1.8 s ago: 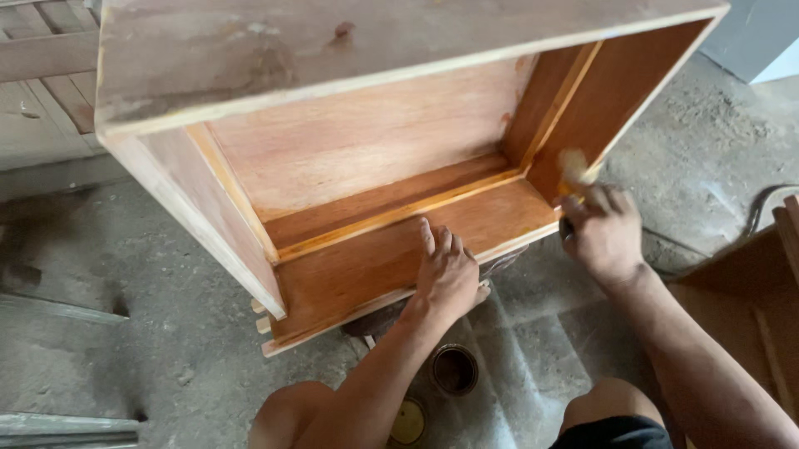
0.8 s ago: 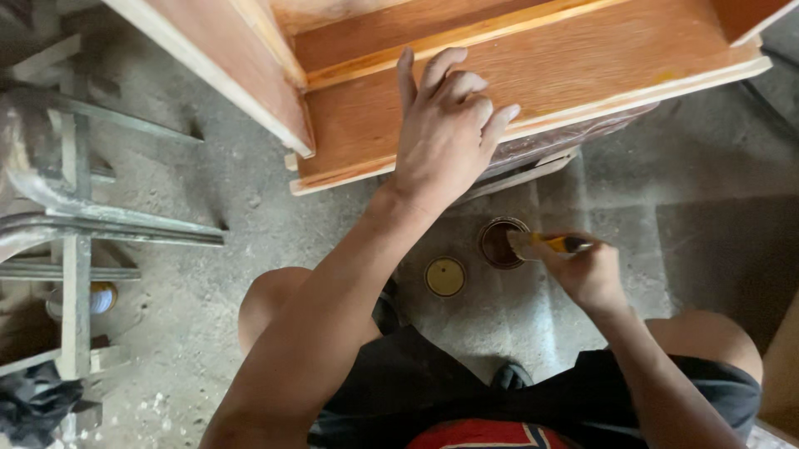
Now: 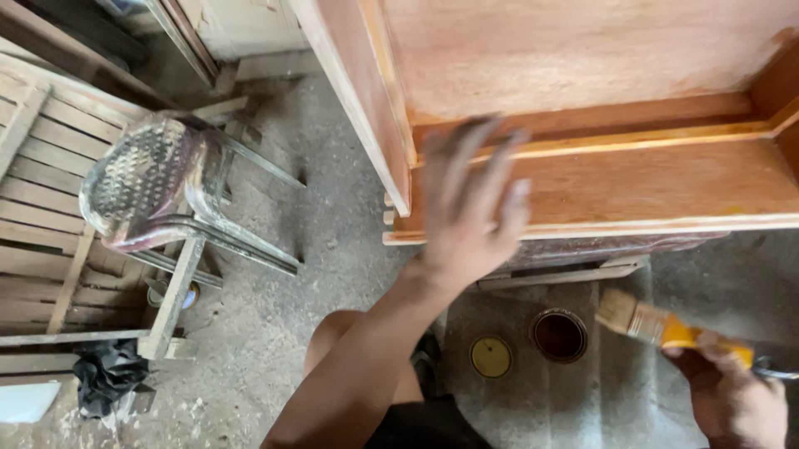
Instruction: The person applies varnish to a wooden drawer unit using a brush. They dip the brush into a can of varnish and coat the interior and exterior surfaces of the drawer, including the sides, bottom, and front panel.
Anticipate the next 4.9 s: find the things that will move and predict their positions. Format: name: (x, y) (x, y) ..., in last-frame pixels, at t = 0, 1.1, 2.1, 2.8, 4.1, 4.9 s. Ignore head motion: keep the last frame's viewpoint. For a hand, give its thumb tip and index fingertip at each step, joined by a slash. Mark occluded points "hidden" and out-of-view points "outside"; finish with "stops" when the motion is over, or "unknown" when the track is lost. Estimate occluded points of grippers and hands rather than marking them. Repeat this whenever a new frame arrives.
yellow-handled paintbrush: (684, 335) (426, 95) (420, 53) (408, 42) (434, 129) (436, 183)
left hand: (520, 176)/(515, 134) (369, 187)/(328, 148) (368, 151)/(342, 140) (364, 150)/(348, 147) (366, 157)/(351, 154) (363, 160)/(347, 155)
right hand: (709, 334)/(699, 332) (431, 71)/(431, 80) (454, 64)/(458, 59) (406, 79)/(410, 55) (449, 122)/(452, 113) (427, 183)/(429, 174)

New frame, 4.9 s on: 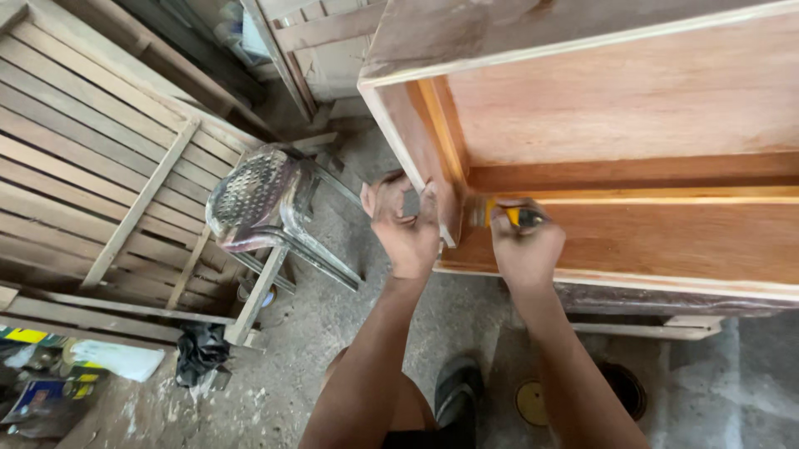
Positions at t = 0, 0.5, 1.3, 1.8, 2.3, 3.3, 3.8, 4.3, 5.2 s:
yellow-handled paintbrush: (497, 213) (499, 146) (505, 153) (702, 382) (668, 386) (491, 170) (494, 133) (472, 61) (473, 192)
left hand: (434, 188)/(421, 183) (436, 185)/(421, 182) (439, 192)/(426, 176) (541, 227)/(535, 205) (575, 231)/(574, 210) (390, 72)/(369, 29) (375, 72)/(375, 42) (376, 73)/(370, 45) (398, 95)/(366, 41)
right hand: (489, 213)/(491, 205) (502, 138)/(506, 135) (524, 147)/(522, 148) (682, 369)/(696, 363) (657, 381)/(672, 382) (513, 160)/(510, 160) (502, 97)/(495, 98) (496, 75)/(488, 75) (478, 175)/(484, 178)

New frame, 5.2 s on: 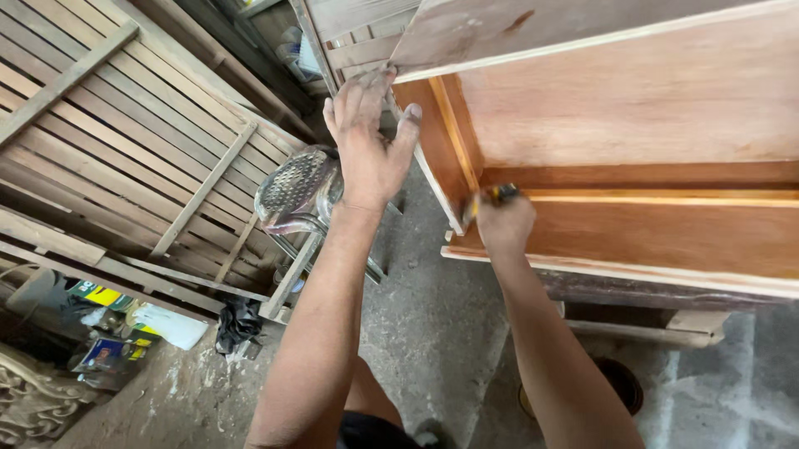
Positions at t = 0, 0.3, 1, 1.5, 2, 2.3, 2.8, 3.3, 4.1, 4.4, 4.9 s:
yellow-handled paintbrush: (484, 201) (498, 212) (492, 208) (463, 265) (443, 280) (438, 277) (421, 249) (388, 243) (370, 165) (416, 153) (618, 367)
left hand: (412, 113)/(388, 71) (409, 113)/(385, 71) (397, 106)/(387, 73) (379, 100)/(391, 81) (381, 100)/(399, 62) (377, 100)/(394, 55) (358, 89)/(361, 32) (308, 82)/(349, 19) (292, 88)/(376, 59) (298, 94)/(339, 25) (422, 237)/(391, 193)
right hand: (489, 186)/(495, 188) (498, 194)/(504, 194) (482, 206)/(484, 202) (470, 271)/(468, 263) (461, 286)/(438, 275) (449, 272)/(428, 264) (423, 260)/(423, 256) (392, 239)/(387, 226) (383, 181)/(378, 176) (433, 160)/(433, 152) (615, 373)/(631, 362)

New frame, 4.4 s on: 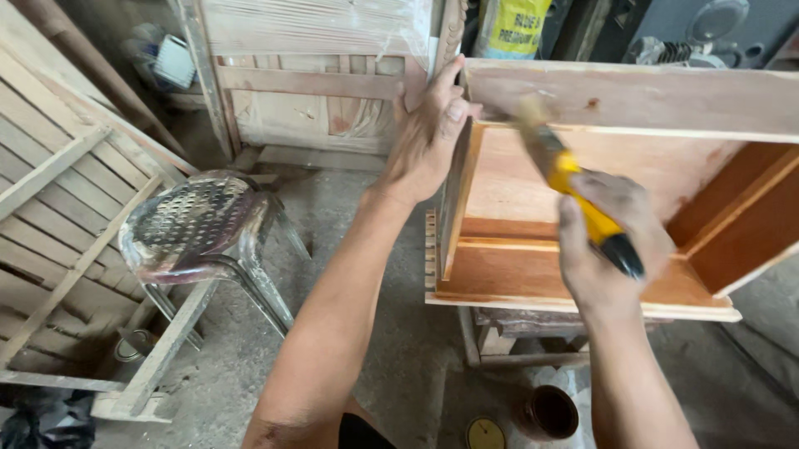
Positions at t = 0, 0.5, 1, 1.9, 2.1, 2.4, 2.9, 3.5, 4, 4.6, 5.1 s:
yellow-handled paintbrush: (572, 182) (602, 373) (592, 412) outside (761, 42) (755, 82) (650, 63) (663, 65) (705, 51) outside outside
left hand: (454, 106)/(457, 57) (495, 265)/(471, 220) (550, 383)/(553, 354) (595, 36)/outside (574, 96)/(553, 51) (557, 115)/(524, 69) (552, 126)/(522, 90) (574, 111)/(537, 94) (573, 108)/(528, 92) (580, 109)/(530, 88) (579, 112)/(532, 97)
right hand: (594, 189)/(605, 182) (602, 378)/(609, 367) (586, 411)/(593, 410) outside outside outside (689, 39)/(684, 50) (675, 46)/(669, 54) (700, 43)/(694, 52) outside outside

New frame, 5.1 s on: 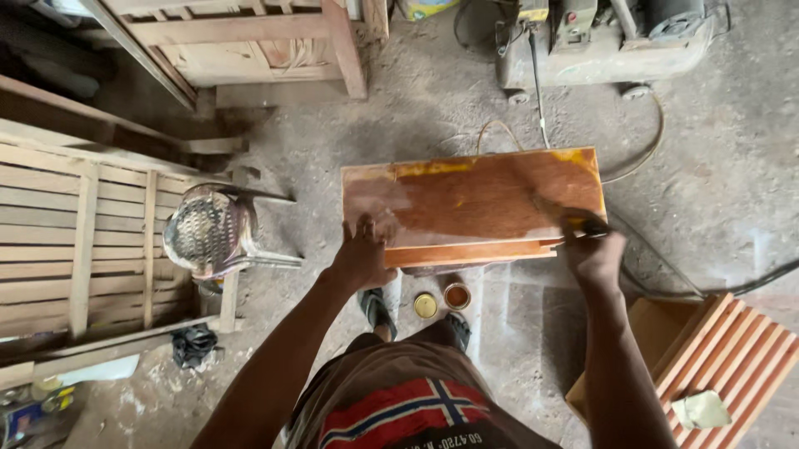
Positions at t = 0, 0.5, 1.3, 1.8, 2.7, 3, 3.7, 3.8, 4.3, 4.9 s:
yellow-handled paintbrush: (569, 220) (586, 230) (498, 252) (469, 260) (387, 292) (386, 300) (369, 252) (369, 288) (383, 250) (489, 208)
left hand: (393, 271)/(383, 230) (395, 262)/(386, 224) (402, 250)/(401, 221) (395, 241)/(407, 217) (374, 279)/(367, 261) (378, 282)/(370, 260) (397, 292)/(379, 242) stops
right hand: (625, 197)/(616, 190) (569, 236)/(568, 230) (501, 265)/(507, 254) (462, 271)/(463, 254) (394, 297)/(389, 292) (389, 302)/(387, 290) (378, 277)/(367, 264) (377, 293)/(363, 279) (380, 255)/(381, 250) (470, 205)/(473, 210)

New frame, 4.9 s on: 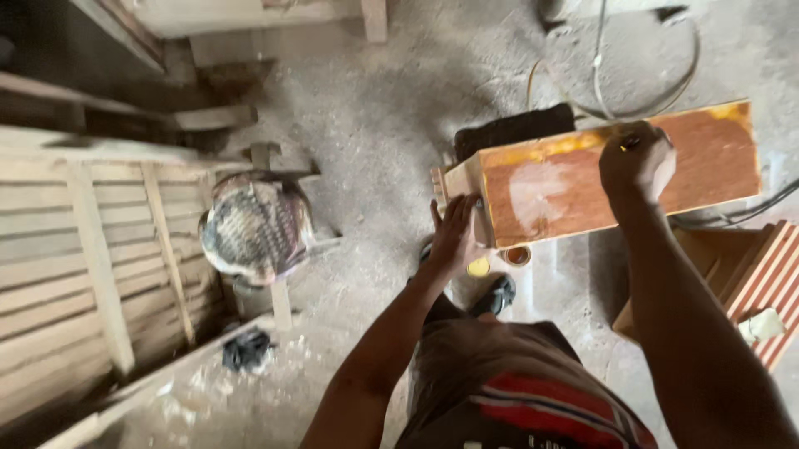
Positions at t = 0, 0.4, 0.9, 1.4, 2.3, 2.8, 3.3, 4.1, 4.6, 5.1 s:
yellow-handled paintbrush: (624, 143) (609, 162) (524, 237) (626, 235) (614, 180) (798, 112) (786, 221) (620, 313) (537, 291) (547, 279)
left hand: (495, 253)/(474, 199) (491, 254)/(476, 197) (491, 251)/(476, 197) (494, 249)/(474, 195) (489, 233)/(470, 191) (502, 239)/(461, 225) (575, 290)/(573, 276) (487, 342)/(479, 320) (513, 335)/(507, 316) (505, 316)/(495, 300)
right hand: (597, 142)/(597, 148) (591, 160)/(581, 161) (556, 227)/(553, 219) (593, 252)/(595, 244) (634, 179)/(631, 171) (788, 117)/(796, 102) (789, 228)/(796, 217) (634, 325)/(633, 321) (542, 299)/(542, 293) (548, 285)/(548, 281)

